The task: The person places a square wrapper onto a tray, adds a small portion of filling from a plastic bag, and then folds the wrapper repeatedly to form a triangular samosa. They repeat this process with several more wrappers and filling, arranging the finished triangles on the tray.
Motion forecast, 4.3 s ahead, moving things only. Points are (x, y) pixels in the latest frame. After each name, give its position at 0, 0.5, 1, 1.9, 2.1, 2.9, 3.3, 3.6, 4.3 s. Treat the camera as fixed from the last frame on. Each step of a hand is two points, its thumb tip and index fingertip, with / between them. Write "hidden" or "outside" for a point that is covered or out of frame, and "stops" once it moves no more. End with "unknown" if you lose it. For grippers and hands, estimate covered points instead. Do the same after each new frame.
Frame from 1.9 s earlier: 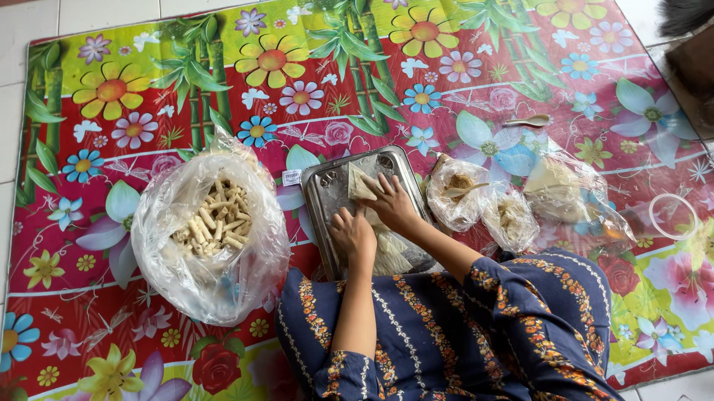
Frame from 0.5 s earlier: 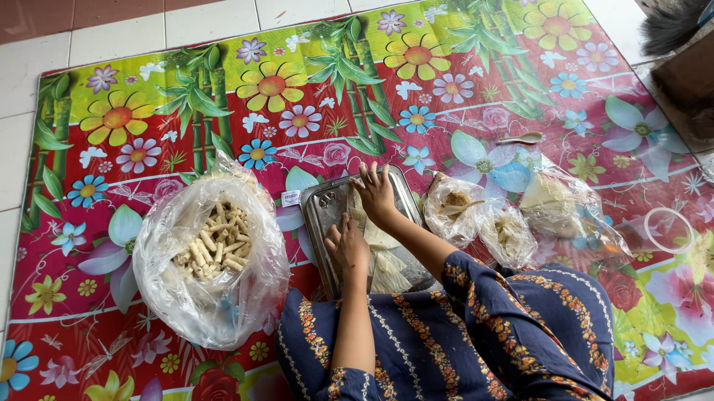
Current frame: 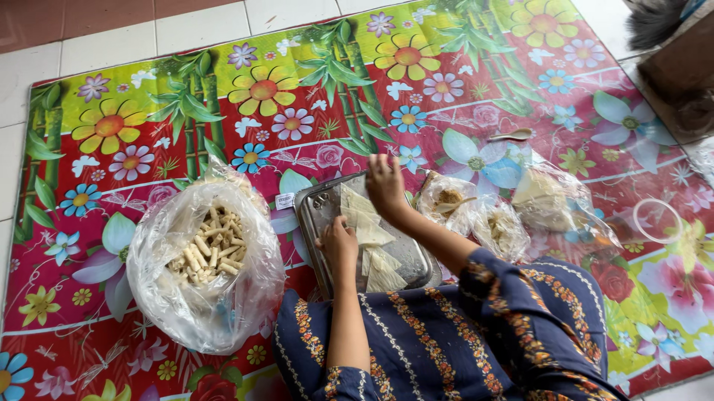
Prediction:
small wooden spoon: (453, 204) (460, 198) (453, 197) (480, 210) (440, 233) (411, 274) (414, 269) (466, 223) (454, 215)
left hand: (348, 229)/(344, 221) (328, 231)/(322, 225) (373, 289)/(358, 284) (383, 285)/(374, 280) (381, 278)/(374, 274) (379, 277)/(372, 274) (382, 275)/(374, 272) (389, 279)/(387, 276) (388, 286)/(387, 278)
right hand: (372, 180)/(375, 170) (481, 207)/(481, 198) (470, 194)/(465, 189) (499, 208)/(490, 202) (469, 234)/(462, 231) (434, 266)/(426, 261) (437, 262)/(430, 254) (486, 224)/(478, 220) (432, 252)/(430, 252)

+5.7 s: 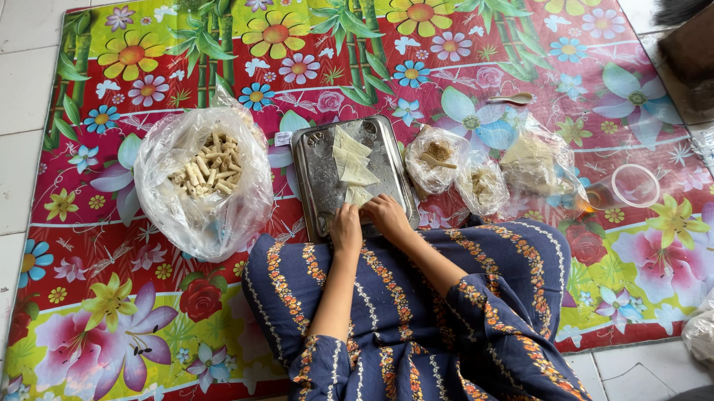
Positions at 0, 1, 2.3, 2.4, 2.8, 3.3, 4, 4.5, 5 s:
triangular pastry wrapper: (359, 200) (354, 199) (354, 199) (354, 198) (354, 196) (354, 197) (358, 200) (275, 177) hidden
left hand: (355, 210)/(356, 208) (354, 214)/(353, 216) (351, 211)/(351, 210) (350, 210)/(351, 211) (349, 208)/(350, 205) (352, 210)/(353, 201) (355, 202)/(354, 196) (276, 179)/(289, 183) (249, 219)/(254, 222)
right hand: (365, 214)/(365, 209) (363, 214)/(361, 209) (363, 213)/(360, 206) (361, 212)/(360, 206) (358, 208)/(360, 202) (366, 195)/(364, 187) (370, 209)/(370, 206) (373, 219)/(368, 214) (383, 225)/(375, 217)

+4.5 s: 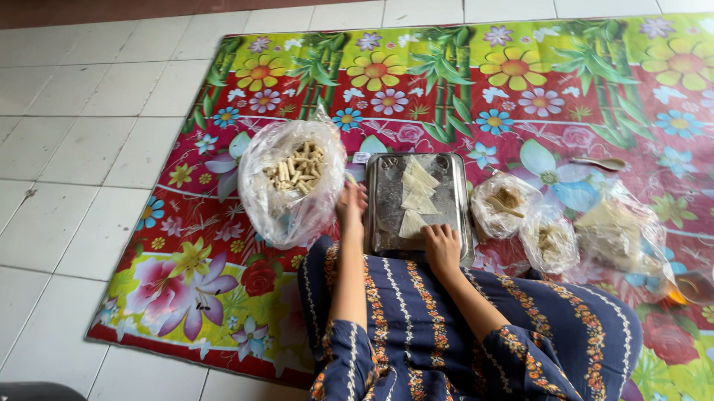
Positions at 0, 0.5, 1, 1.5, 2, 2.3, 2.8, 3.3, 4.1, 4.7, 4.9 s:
small wooden spoon: (504, 207) (504, 207) (504, 207) (497, 206) (490, 204) (499, 196) (503, 198) (514, 196) (525, 201) (518, 200) (513, 200)
triangular pastry wrapper: (413, 224) (414, 230) (430, 228) (430, 228) (418, 213) (426, 215) (419, 222) (423, 221) (430, 216) stops
left hand: (349, 180)/(359, 187) (318, 210)/(321, 213) (335, 209)/(337, 208) (357, 214)/(358, 209) (433, 233)/(431, 223) (432, 226)/(429, 222) (408, 238)/(400, 231) (415, 238)/(406, 223) (417, 232)/(412, 217) (422, 232)/(414, 217) (428, 237)/(424, 221)
right hand: (427, 236)/(423, 230) (434, 244)/(429, 235) (465, 232)/(465, 212) (501, 200)/(507, 185) (505, 216)/(506, 214) (513, 210)/(514, 211) (514, 208)/(511, 210) (534, 204)/(534, 205) (541, 209)/(541, 211) (539, 208)/(539, 209) (533, 211)/(533, 212)

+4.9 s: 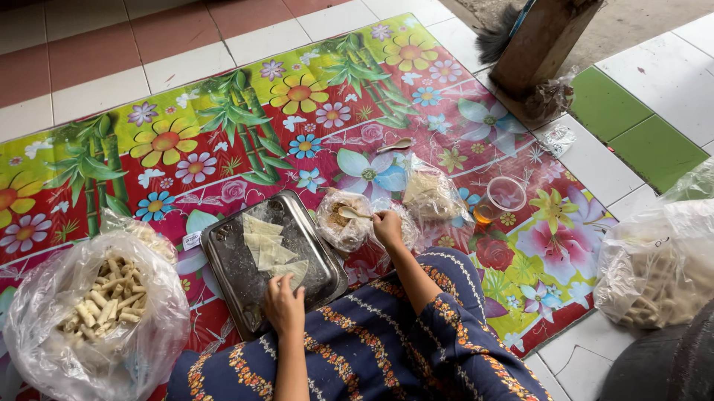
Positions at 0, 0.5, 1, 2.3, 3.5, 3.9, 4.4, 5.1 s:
small wooden spoon: (354, 214) (347, 219) (362, 215) (302, 264) (347, 223) stops
left hand: (303, 291)/(291, 278) (300, 284)/(294, 278) (301, 291)/(285, 285) (293, 294)/(282, 297) (299, 287)/(294, 281) (299, 287)/(295, 282) (290, 290)/(288, 289) (286, 292)/(286, 287)
right hand: (373, 214)/(373, 215) (365, 220)/(366, 220) (376, 215)/(375, 217) (322, 266)/(321, 262) (306, 272)/(308, 265) (304, 278)/(298, 265) (300, 289)/(298, 284) (298, 292)/(294, 287)

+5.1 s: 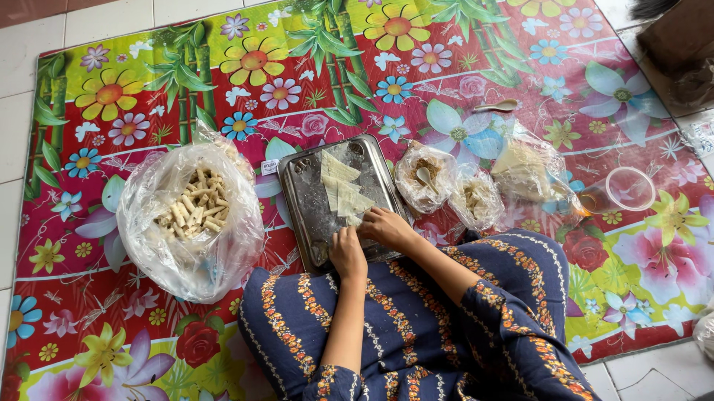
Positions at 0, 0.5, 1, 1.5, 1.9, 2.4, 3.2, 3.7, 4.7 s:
triangular pastry wrapper: (354, 223) (350, 223) (353, 223) (356, 226) (355, 225) (354, 223) (345, 220) (309, 208) hidden
triangular pastry wrapper: (354, 202) (354, 202) (354, 202) (354, 202) (354, 202) (354, 202) (354, 202) (354, 202) (368, 206)
left hand: (353, 233)/(353, 229) (352, 227)/(348, 225) (353, 230)/(353, 227) (353, 230)/(354, 226) (353, 229)/(353, 226) (353, 227)/(352, 222) (348, 226)/(348, 225) (307, 220)/(316, 215) (370, 218)/(366, 212)
right hand: (364, 236)/(361, 231) (357, 228)/(358, 223) (360, 228)/(358, 222) (362, 229)/(361, 225) (362, 228)/(359, 222) (360, 225)/(359, 217) (378, 221)/(365, 198) (406, 217)/(385, 201) (455, 191)/(456, 192)

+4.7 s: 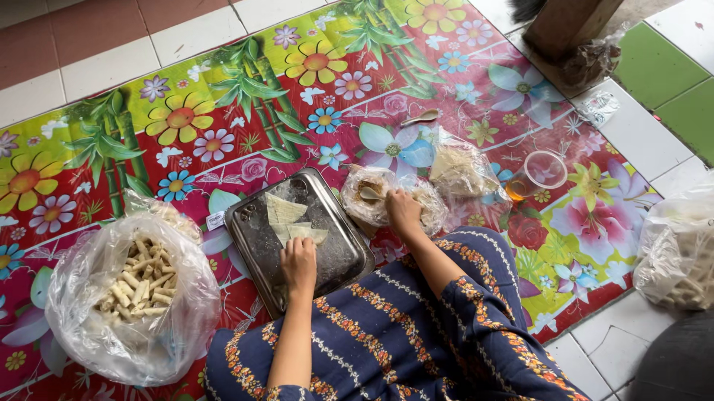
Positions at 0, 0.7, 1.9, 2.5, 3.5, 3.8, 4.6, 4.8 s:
small wooden spoon: (373, 194) (376, 189) (325, 247) (323, 247) (325, 243) (322, 248) (372, 197) (374, 194)
triangular pastry wrapper: (309, 235) (314, 256) (313, 246) stops
triangular pastry wrapper: (284, 233) (298, 241) stops
left hand: (314, 246)/(309, 241) (309, 277)/(303, 275) (304, 265)/(296, 263) (309, 265)/(299, 259) (306, 265)/(298, 255) (307, 262)/(300, 254) (320, 259)/(315, 255) (318, 262)/(317, 254)
right hand: (389, 199)/(391, 200) (388, 190)/(392, 195) (349, 244)/(348, 240) (347, 248)/(345, 243) (349, 245)/(348, 241) (345, 251)/(343, 244) (382, 199)/(386, 193) (386, 207)/(386, 191)

